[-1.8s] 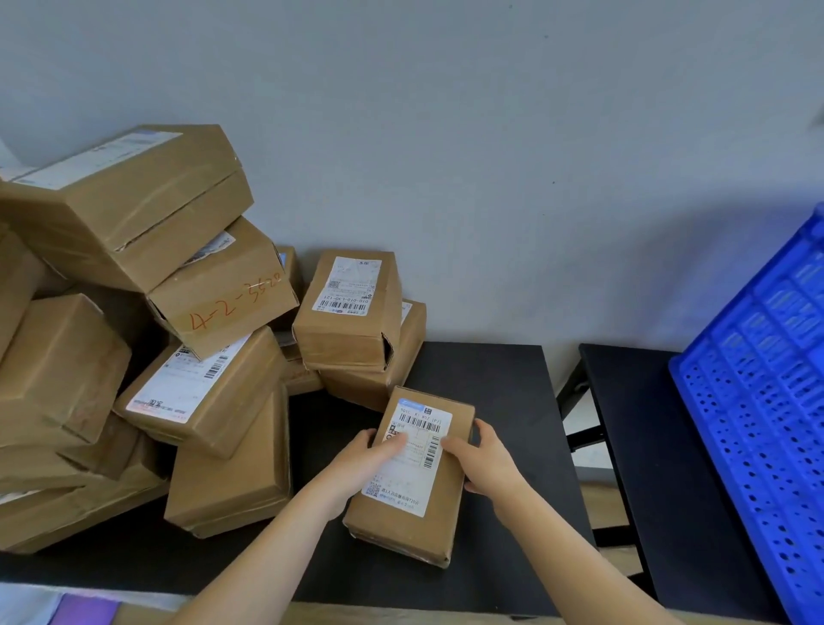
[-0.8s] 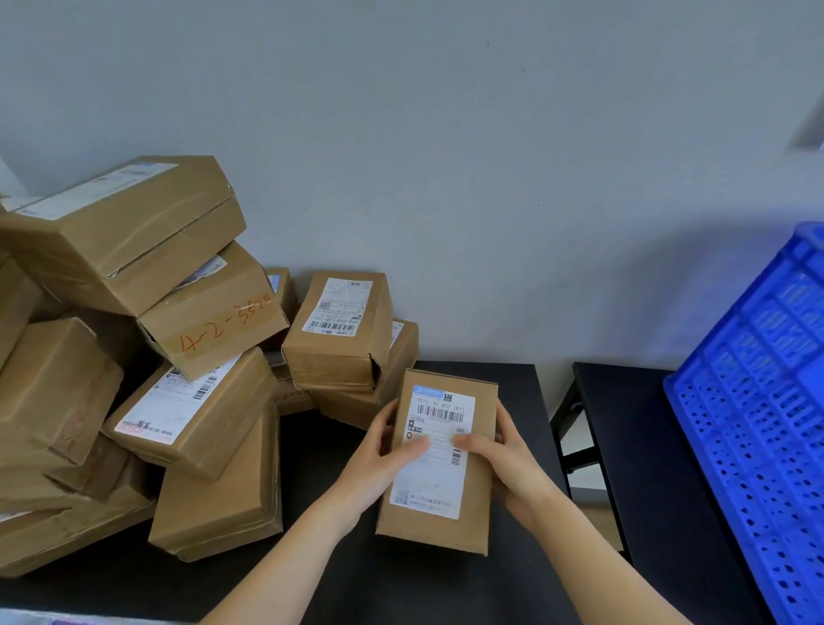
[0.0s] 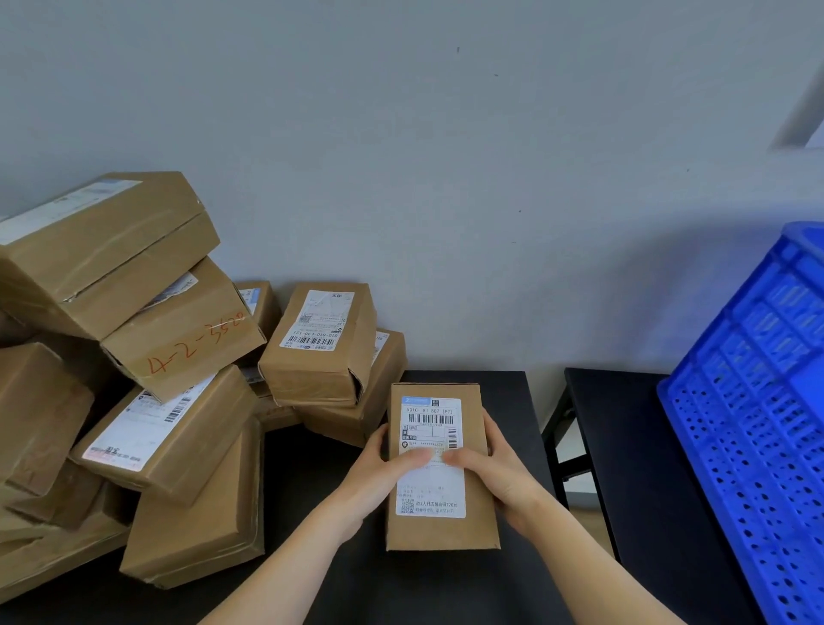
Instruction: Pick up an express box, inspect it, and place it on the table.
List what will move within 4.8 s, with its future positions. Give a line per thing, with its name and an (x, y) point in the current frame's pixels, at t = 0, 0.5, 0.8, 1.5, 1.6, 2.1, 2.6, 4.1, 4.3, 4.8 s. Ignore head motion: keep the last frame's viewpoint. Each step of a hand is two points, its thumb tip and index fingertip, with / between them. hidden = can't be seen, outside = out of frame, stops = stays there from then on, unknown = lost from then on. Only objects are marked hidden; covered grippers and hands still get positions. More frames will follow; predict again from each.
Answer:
left hand: (431, 449)/(397, 422) (432, 444)/(401, 419) (433, 441)/(397, 415) (426, 419)/(382, 406) (426, 419)/(382, 402) (428, 442)/(402, 412) (423, 444)/(400, 415) (375, 440)/(377, 420) (378, 444)/(376, 425) (403, 445)/(378, 428)
right hand: (436, 462)/(462, 409) (439, 455)/(464, 405) (438, 452)/(467, 404) (453, 430)/(462, 400) (453, 424)/(460, 403) (432, 443)/(463, 417) (429, 445)/(457, 420) (388, 451)/(436, 396) (388, 468)/(438, 392) (419, 457)/(459, 395)

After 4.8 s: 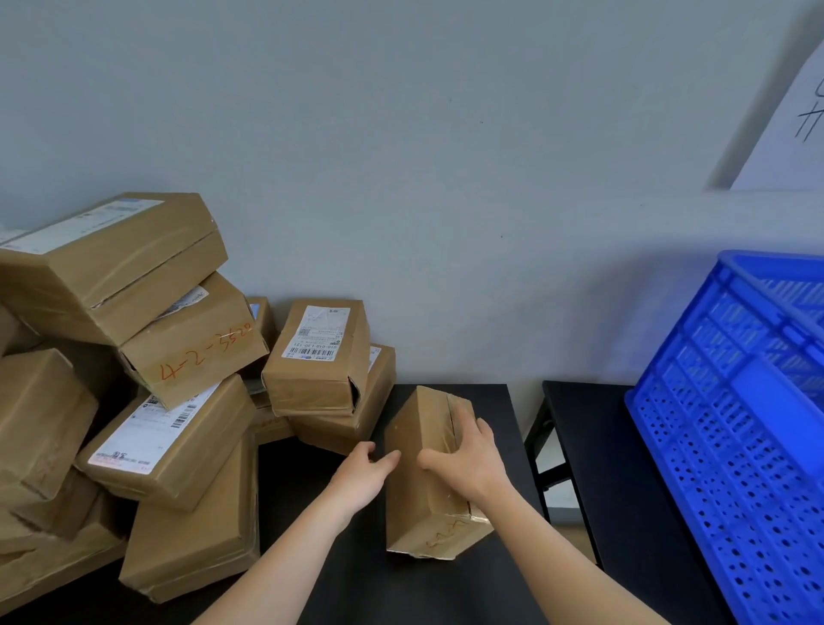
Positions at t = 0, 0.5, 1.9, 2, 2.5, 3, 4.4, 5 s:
left hand: (400, 448)/(374, 434) (421, 445)/(390, 420) (433, 454)/(401, 428) (432, 455)/(401, 429) (434, 455)/(399, 438) (404, 424)/(412, 424) (424, 439)/(403, 420) (424, 442)/(400, 422)
right hand: (417, 456)/(451, 400) (448, 453)/(470, 417) (440, 457)/(469, 434) (440, 457)/(470, 434) (442, 457)/(472, 435) (457, 440)/(477, 434) (433, 440)/(455, 432) (433, 442)/(452, 436)

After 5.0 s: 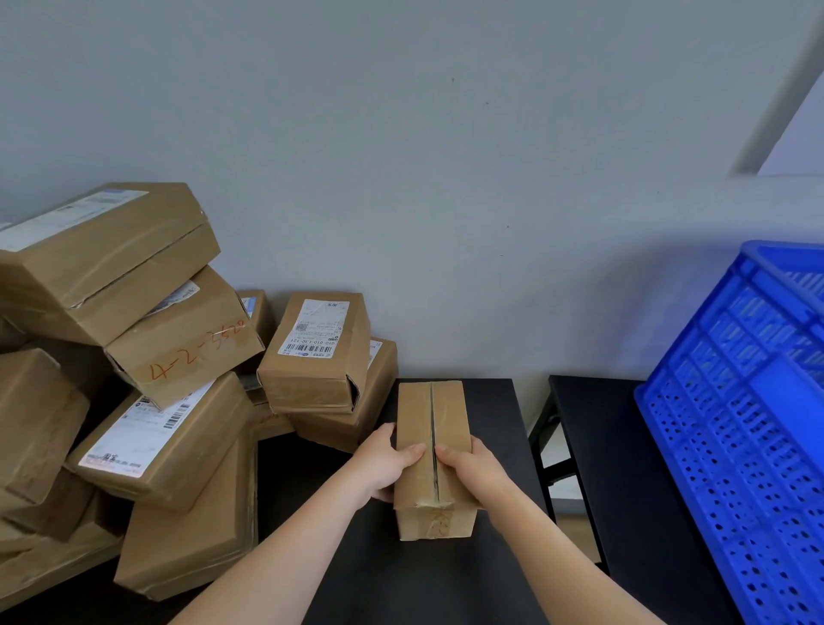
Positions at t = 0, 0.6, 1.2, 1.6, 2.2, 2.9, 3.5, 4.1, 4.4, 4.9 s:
small cardboard box with white label: (434, 460) (437, 458) (444, 447) (446, 436) (454, 433) (450, 426) (449, 426) (450, 428) (449, 429) (450, 415)
left hand: (424, 443)/(400, 420) (424, 444)/(400, 424) (432, 420)/(408, 411) (422, 367)/(405, 386) (434, 376)/(423, 385) (447, 387)/(411, 375) (444, 386)/(414, 368) (402, 393)/(402, 387) (403, 464)/(399, 411) (430, 456)/(413, 398)
right hand: (433, 443)/(454, 435) (436, 446)/(455, 437) (441, 430)/(465, 429) (479, 378)/(476, 401) (493, 383)/(489, 384) (458, 389)/(479, 381) (455, 392)/(473, 388) (497, 393)/(482, 405) (490, 465)/(483, 441) (448, 459)/(462, 436)

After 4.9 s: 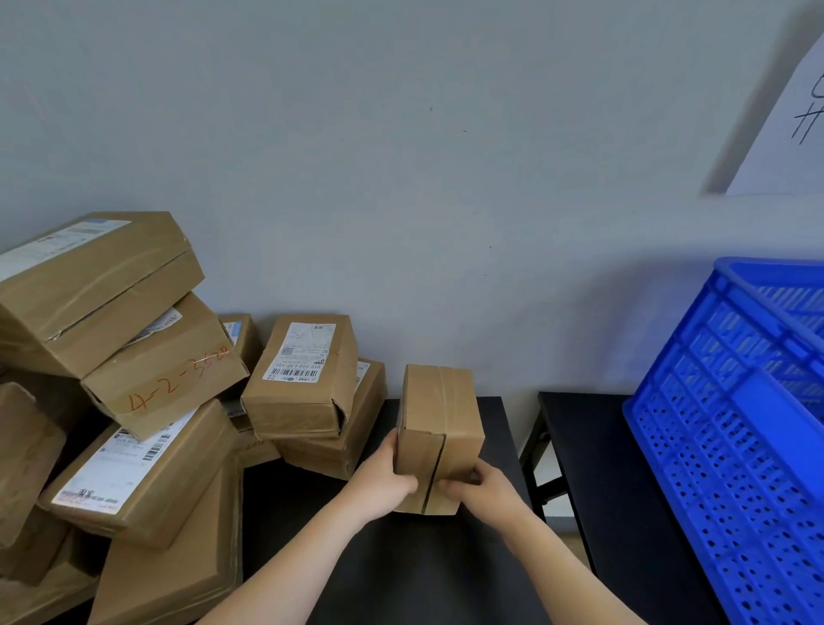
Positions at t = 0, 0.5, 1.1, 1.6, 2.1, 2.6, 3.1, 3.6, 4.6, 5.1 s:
small cardboard box with white label: (438, 437) (442, 419) (438, 449) (436, 468) (430, 470) (430, 470) (429, 470) (437, 467) (457, 408) (459, 411)
left hand: (418, 480)/(401, 421) (430, 454)/(412, 406) (440, 407)/(417, 401) (416, 415)/(409, 418) (417, 432)/(399, 416) (417, 433)/(385, 390) (417, 434)/(388, 393) (377, 413)/(377, 390) (410, 408)/(377, 392) (458, 404)/(414, 403)
right hand: (436, 483)/(451, 458) (449, 508)/(469, 418) (441, 427)/(460, 409) (457, 413)/(467, 420) (429, 428)/(446, 415) (431, 429)/(448, 415) (431, 429)/(449, 416) (444, 426)/(453, 389) (464, 373)/(531, 347) (495, 403)/(522, 401)

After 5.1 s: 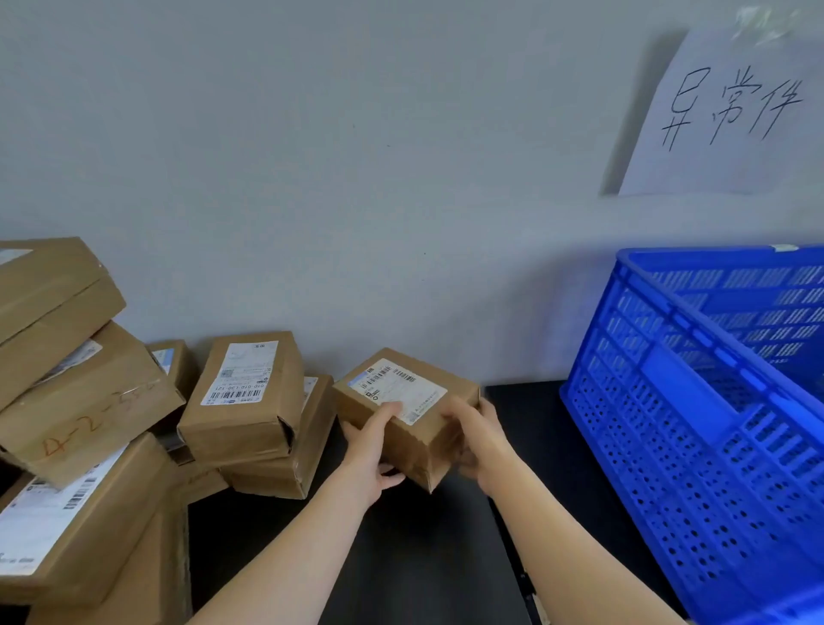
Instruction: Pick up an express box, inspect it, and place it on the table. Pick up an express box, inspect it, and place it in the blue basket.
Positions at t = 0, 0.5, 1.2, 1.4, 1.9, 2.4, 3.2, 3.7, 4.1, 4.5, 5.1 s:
small cardboard box with white label: (407, 412) (425, 433) (440, 412) stops
labeled cardboard box with torn corner: (245, 397) (245, 397) (245, 397) (245, 397) (245, 397) (247, 392) (247, 398) (247, 406) (255, 411) (263, 418) (319, 427)
left hand: (403, 405)/(362, 411) (412, 436)/(395, 414) (420, 412)/(406, 387) (418, 395)/(404, 374) (327, 342)/(333, 323) (251, 370)/(249, 342) (238, 389)/(228, 346) (226, 395)/(235, 361) (220, 407)/(235, 374) (220, 409)/(223, 376) (269, 416)/(260, 355)
right hand: (437, 399)/(464, 395) (456, 438)/(467, 435) (464, 420)/(478, 407) (464, 402)/(479, 383) (362, 365)/(358, 350) (264, 390)/(301, 387) (264, 410)/(306, 392) (249, 419)/(299, 431) (250, 435)/(290, 445) (262, 430)/(310, 437) (330, 422)/(356, 387)

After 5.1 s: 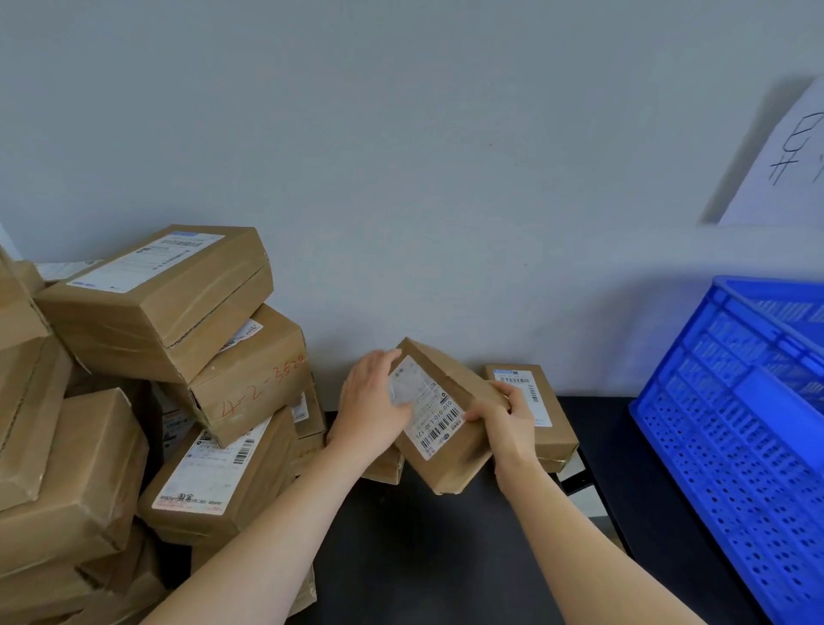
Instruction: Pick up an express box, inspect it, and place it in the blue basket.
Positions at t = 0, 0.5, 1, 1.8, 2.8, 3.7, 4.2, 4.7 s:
labeled cardboard box with torn corner: (439, 415) (430, 467) (434, 504) (448, 525) (460, 538) (466, 523) (453, 523) (448, 522)
left hand: (407, 400)/(399, 344) (424, 452)/(454, 381) (450, 481)/(441, 435) (449, 514)/(415, 484) (454, 526)/(430, 508) (462, 475)/(437, 477) (455, 481)/(431, 466) (447, 484)/(425, 470)
right hand: (465, 410)/(483, 381) (478, 445)/(468, 399) (452, 427)/(451, 382) (451, 518)/(473, 487) (481, 500)/(492, 493) (486, 486)/(507, 463) (465, 489)/(484, 481) (459, 488)/(479, 481)

